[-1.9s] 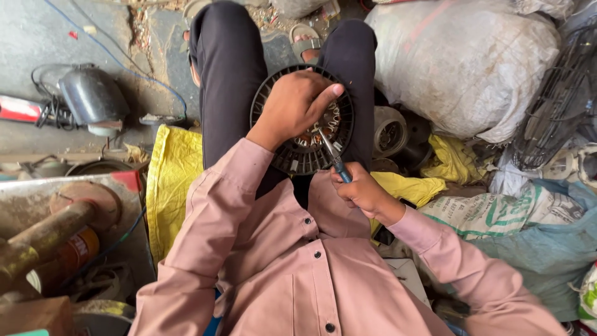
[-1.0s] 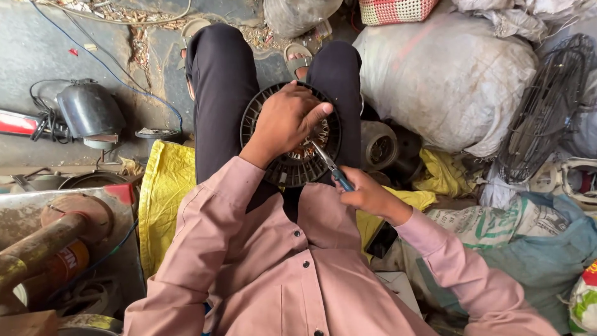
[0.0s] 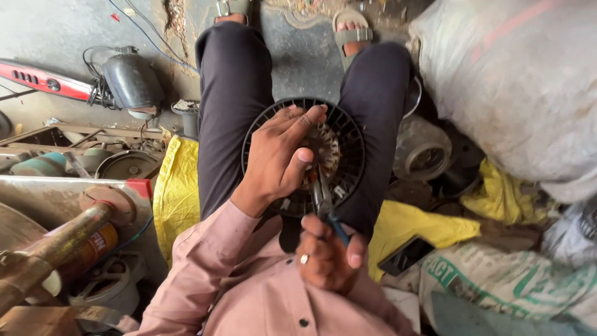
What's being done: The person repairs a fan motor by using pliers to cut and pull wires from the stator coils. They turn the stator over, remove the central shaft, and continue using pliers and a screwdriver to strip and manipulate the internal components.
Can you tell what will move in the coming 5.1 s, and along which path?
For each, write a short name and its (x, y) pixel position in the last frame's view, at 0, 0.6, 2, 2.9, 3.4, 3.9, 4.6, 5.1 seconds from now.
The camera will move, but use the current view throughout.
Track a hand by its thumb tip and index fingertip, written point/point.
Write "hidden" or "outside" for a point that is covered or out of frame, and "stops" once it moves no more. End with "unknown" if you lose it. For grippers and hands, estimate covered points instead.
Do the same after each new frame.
blue-handled needle-nose pliers: (326, 209) (332, 203) (318, 213) (337, 203) (340, 187) (347, 176) (385, 162) (400, 175)
round metal stator with shaft: (310, 155) (296, 159) (309, 159) (305, 171) (294, 168) (284, 173) (314, 173) (312, 165)
small copper wire coil: hidden hidden hidden (316, 190) (321, 164) (330, 178) hidden hidden
left hand: (309, 147)/(321, 102) (331, 168)/(326, 112) (309, 130)/(317, 112) (319, 155)/(324, 126) (312, 157)/(311, 124) (307, 146)/(303, 119) (321, 189)/(307, 132) (320, 199)/(304, 122)
right hand: (353, 260)/(329, 236) (332, 230)/(327, 213) (330, 262)/(315, 236) (349, 235)/(339, 212) (346, 211)/(348, 197) (368, 167)/(371, 163) (385, 164)/(384, 163) (403, 190)/(393, 178)

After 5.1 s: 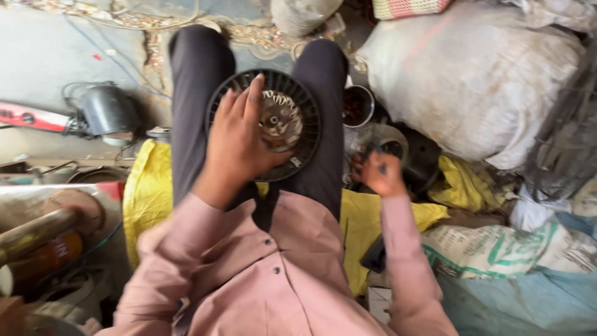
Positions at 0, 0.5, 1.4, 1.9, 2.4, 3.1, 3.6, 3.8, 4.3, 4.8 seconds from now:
blue-handled needle-nose pliers: (371, 149) (310, 194) (297, 181) (293, 178) (293, 171) (285, 174) (344, 204) (386, 182) (355, 146) (358, 169)
round metal stator with shaft: (273, 121) (263, 139) (257, 135) (256, 137) (254, 139) (250, 139) (256, 151) (256, 142) (243, 138) (252, 127)
small copper wire coil: hidden hidden hidden hidden hidden (268, 152) (332, 182) (379, 151) hidden hidden
left hand: (288, 159)/(260, 79) (264, 99)/(276, 64) (284, 110)/(290, 86) (275, 111)/(281, 105) (281, 113)/(278, 110) (276, 111)/(269, 112) (276, 124)/(277, 114) (271, 116)/(275, 111) (233, 120)/(236, 105) (234, 115)/(230, 94)
right hand: (375, 162)/(366, 153) (330, 229)/(309, 208) (299, 212)/(293, 186) (292, 204)/(296, 184) (289, 195)/(291, 179) (287, 202)/(282, 183) (332, 224)/(320, 205) (397, 226)/(384, 197) (362, 152)/(353, 145) (370, 198)/(351, 179)

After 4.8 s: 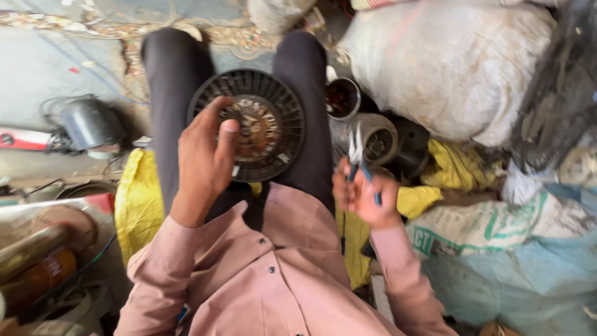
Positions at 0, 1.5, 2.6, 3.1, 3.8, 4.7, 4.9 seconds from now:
blue-handled needle-nose pliers: (357, 161) (303, 172) (311, 157) (307, 158) (295, 156) (309, 152) (314, 155)
round metal stator with shaft: (251, 128) (263, 138) (259, 135) (262, 131) (273, 110) (268, 128) (268, 132)
left hand: (233, 117)/(226, 99) (281, 112)/(284, 94) (283, 108)/(282, 94) (277, 100)/(281, 88) (277, 103)/(275, 68) (277, 117)/(270, 82) (277, 123)/(269, 88)
right hand: (373, 188)/(351, 171) (309, 192)/(306, 174) (316, 177)/(316, 170) (318, 191)/(310, 176) (332, 186)/(309, 178) (317, 176)/(318, 167) (328, 166)/(328, 159)

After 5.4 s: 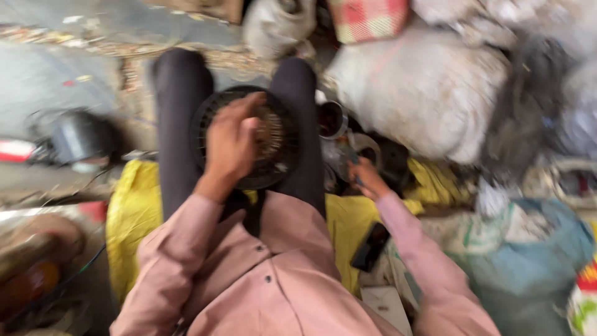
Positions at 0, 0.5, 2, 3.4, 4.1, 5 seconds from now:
blue-handled needle-nose pliers: (354, 157) (368, 140) (303, 156) (287, 160) (291, 158) (302, 168)
round metal stator with shaft: (254, 133) (270, 118) (268, 130) (266, 132) (271, 139) (263, 141)
left hand: (252, 116)/(258, 93) (253, 110)/(244, 86) (282, 101)/(287, 88) (284, 109)/(284, 93) (280, 116)/(288, 99) (279, 111)/(283, 101)
right hand: (350, 170)/(352, 160) (361, 155)/(357, 152) (333, 186)/(325, 179) (316, 206)/(303, 186) (319, 193)/(303, 180) (318, 169)/(319, 160)

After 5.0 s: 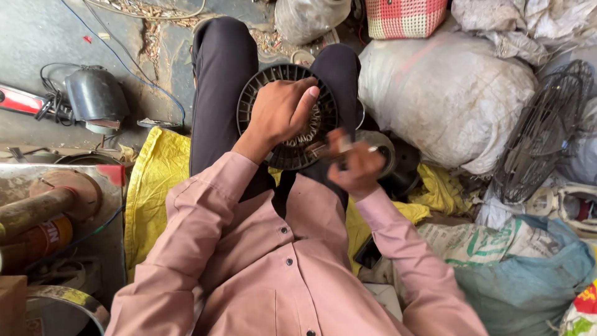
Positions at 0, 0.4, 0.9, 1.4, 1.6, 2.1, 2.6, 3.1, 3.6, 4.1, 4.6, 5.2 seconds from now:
blue-handled needle-nose pliers: (338, 151) (375, 146) (376, 134) (393, 161) (379, 174) (357, 221) stops
round metal stator with shaft: (293, 119) (292, 114) (295, 116) (294, 114) (288, 109) (301, 104) (306, 117) (307, 106) (304, 106) (306, 112) (296, 119) (295, 124)
small copper wire coil: (315, 148) (368, 125) hidden hidden hidden hidden hidden hidden hidden hidden hidden hidden
left hand: (315, 89)/(316, 79) (310, 86)/(313, 78) (309, 88)/(310, 80) (301, 85)/(302, 74) (263, 69)/(269, 47) (300, 145)/(305, 64) (309, 151)/(316, 71) (309, 120)/(299, 52) (271, 80)/(274, 59) (295, 104)/(300, 90) (288, 102)/(296, 98) (290, 94)/(297, 66)
right hand: (340, 156)/(343, 146) (363, 164)/(366, 153) (369, 143)/(359, 136) (384, 188)/(367, 171) (365, 202)/(357, 183) (345, 233)/(356, 221) (366, 214)/(371, 204) (356, 202)/(360, 190) (359, 131)/(365, 117) (307, 108)/(319, 92) (306, 111)/(313, 105) (300, 108)/(310, 103)

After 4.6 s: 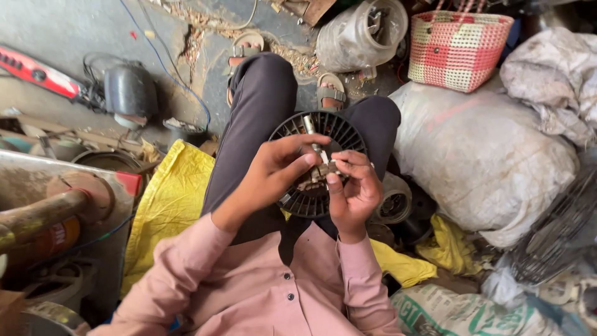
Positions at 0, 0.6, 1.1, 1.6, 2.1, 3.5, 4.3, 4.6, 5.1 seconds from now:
round metal stator with shaft: (315, 171) (313, 174) (322, 164) (309, 156) (279, 125) (278, 118) (300, 134) (308, 138) (316, 141)
thin blue-handled screwdriver: (344, 280) (344, 280) (344, 280) (344, 280) (344, 280) (344, 280) (363, 261) (404, 220) (311, 209)
left hand: (312, 159)/(321, 156) (316, 154)/(329, 126) (320, 146)/(332, 134) (157, 123)/(163, 104) (289, 151)/(285, 115) (280, 140)/(274, 123) (287, 147)/(287, 130) (295, 151)/(295, 132) (291, 149)/(293, 137)
right hand: (330, 174)/(338, 166) (324, 168)/(334, 163) (356, 204)/(367, 184) (339, 267)/(345, 256) (324, 249)/(332, 242) (344, 247)/(346, 241) (356, 267)/(364, 261) (425, 226)/(421, 214) (329, 216)/(334, 207)

